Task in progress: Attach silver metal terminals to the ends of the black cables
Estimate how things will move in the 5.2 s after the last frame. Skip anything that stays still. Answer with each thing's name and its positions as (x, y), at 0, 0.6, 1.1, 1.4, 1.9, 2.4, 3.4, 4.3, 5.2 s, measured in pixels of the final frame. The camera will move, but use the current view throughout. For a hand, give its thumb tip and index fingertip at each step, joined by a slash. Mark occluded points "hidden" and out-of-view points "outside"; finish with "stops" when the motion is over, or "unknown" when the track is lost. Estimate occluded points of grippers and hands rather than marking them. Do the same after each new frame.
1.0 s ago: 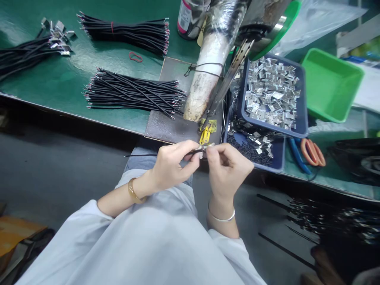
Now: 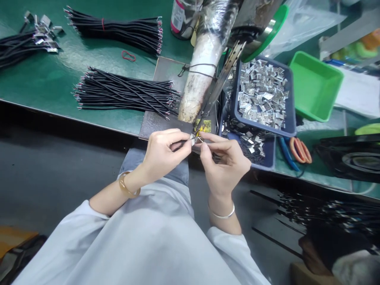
black cable: (175, 146) (169, 141) (151, 146) (180, 167) (201, 165) (161, 149) (168, 147) (173, 148) (174, 147)
silver metal terminal: (198, 139) (199, 137) (188, 137) (181, 138) hidden hidden hidden hidden hidden
silver metal terminal: hidden hidden hidden hidden hidden hidden hidden (204, 146) (207, 137)
left hand: (189, 140)/(192, 148) (189, 134)/(193, 141) (189, 152)/(190, 160) unknown
right hand: (200, 144)/(202, 148) (199, 139)/(199, 142) (210, 146)/(212, 150) (184, 166)/(191, 174) (195, 167)/(202, 180) (290, 126)/(294, 114) (261, 105)/(265, 106) (207, 149)/(211, 155) (209, 147)/(206, 147)

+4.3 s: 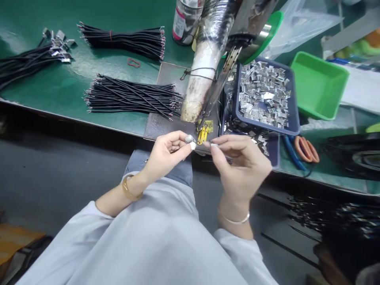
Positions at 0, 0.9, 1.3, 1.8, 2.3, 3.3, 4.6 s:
black cable: (177, 147) (178, 146) (177, 145) (178, 137) (178, 137) (179, 136) (175, 144)
silver metal terminal: (207, 145) (209, 136) (202, 139) (202, 133) (203, 132) (201, 132) (200, 141)
left hand: (201, 147)/(191, 146) (201, 146)/(195, 149) (199, 144)/(194, 146) (196, 135)/(195, 141) (194, 135)/(196, 140) (192, 133)/(197, 139) (189, 143)/(194, 149)
right hand: (209, 147)/(214, 153) (212, 146)/(209, 146) (206, 146)/(205, 145) (199, 143)/(198, 150) (197, 143)/(197, 149) (200, 140)/(201, 142) (230, 146)/(235, 140)

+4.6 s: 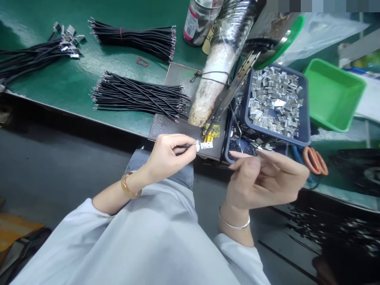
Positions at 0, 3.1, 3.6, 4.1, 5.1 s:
black cable: hidden hidden (124, 118) (175, 148) (182, 155)
silver metal terminal: hidden hidden hidden (226, 149) (207, 145)
left hand: (195, 147)/(199, 153) (151, 88)/(167, 91) (148, 110)/(159, 105) (209, 154)/(193, 150) (212, 154)/(196, 156)

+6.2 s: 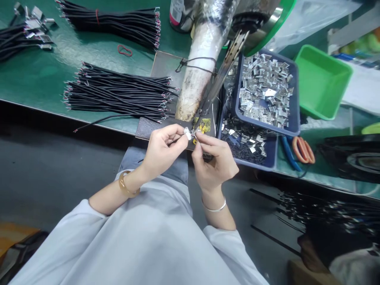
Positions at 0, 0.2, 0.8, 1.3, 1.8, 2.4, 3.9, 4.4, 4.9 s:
black cable: (172, 142) (172, 140) (171, 140) (171, 141) (173, 140) (170, 149) (169, 138) (173, 135) (172, 137)
silver metal terminal: (197, 134) (197, 131) (198, 129) (197, 132) (194, 134) (195, 144) (194, 135) (196, 133) (196, 134)
left hand: (192, 136)/(186, 144) (190, 133)/(184, 142) (191, 133)/(188, 141) (191, 137)/(185, 146) (188, 139)/(186, 145) (187, 145)/(192, 151) (190, 136)/(191, 142) (192, 132)/(193, 139) (190, 134)/(193, 142)

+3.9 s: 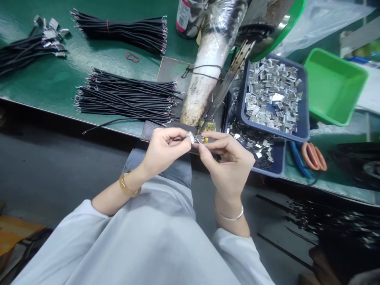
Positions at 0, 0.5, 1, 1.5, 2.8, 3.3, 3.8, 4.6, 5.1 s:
black cable: (175, 142) (178, 139) (177, 140) (175, 144) (179, 153) (174, 155) (177, 157) (172, 149) (176, 145)
silver metal terminal: (199, 139) (202, 137) (202, 138) (201, 142) (208, 160) (203, 145) (206, 150) (201, 149) (201, 139)
thin metal pin: hidden (201, 139) (204, 140) (204, 140) (251, 144) hidden hidden hidden (203, 141)
left hand: (195, 140)/(196, 146) (198, 136)/(198, 143) (195, 138)/(198, 145) (191, 142)/(196, 148) (206, 163)/(195, 161) (196, 151)/(190, 156) (195, 153)/(192, 163) (192, 147)/(194, 150) (190, 139)/(195, 144)
right hand: (199, 144)/(200, 150) (200, 141)/(201, 146) (200, 142)/(203, 149) (204, 145)/(206, 150) (244, 144)/(243, 148) (224, 154)/(230, 156) (209, 148)/(203, 156) (208, 152)/(210, 155) (202, 144)/(201, 146)

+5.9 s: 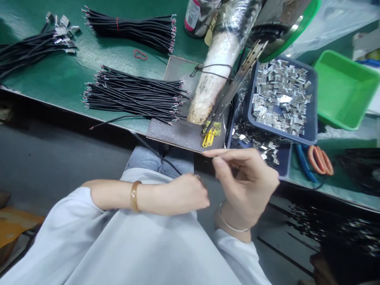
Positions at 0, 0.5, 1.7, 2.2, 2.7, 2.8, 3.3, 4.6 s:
black cable: (166, 161) (191, 180) (167, 153) (169, 159) (172, 150) (174, 149) (180, 151) (179, 156)
silver metal terminal: hidden hidden hidden hidden (285, 106) (330, 96) (205, 144) (204, 148)
thin metal pin: hidden hidden (323, 137) (317, 118) (311, 98) (310, 94) hidden hidden
left hand: (192, 187)/(189, 197) (185, 196)/(184, 207) (187, 151)/(188, 152) (195, 158)/(192, 163) (198, 150)/(188, 147) (199, 150)/(188, 147) (209, 150)/(197, 150) (206, 153)/(197, 156)
right hand: (210, 156)/(213, 163) (190, 179)/(199, 190) (301, 124)/(303, 131) (272, 109)/(269, 111) (294, 105)/(299, 107) (310, 111)/(322, 114) (206, 147)/(203, 149) (203, 151)/(203, 152)

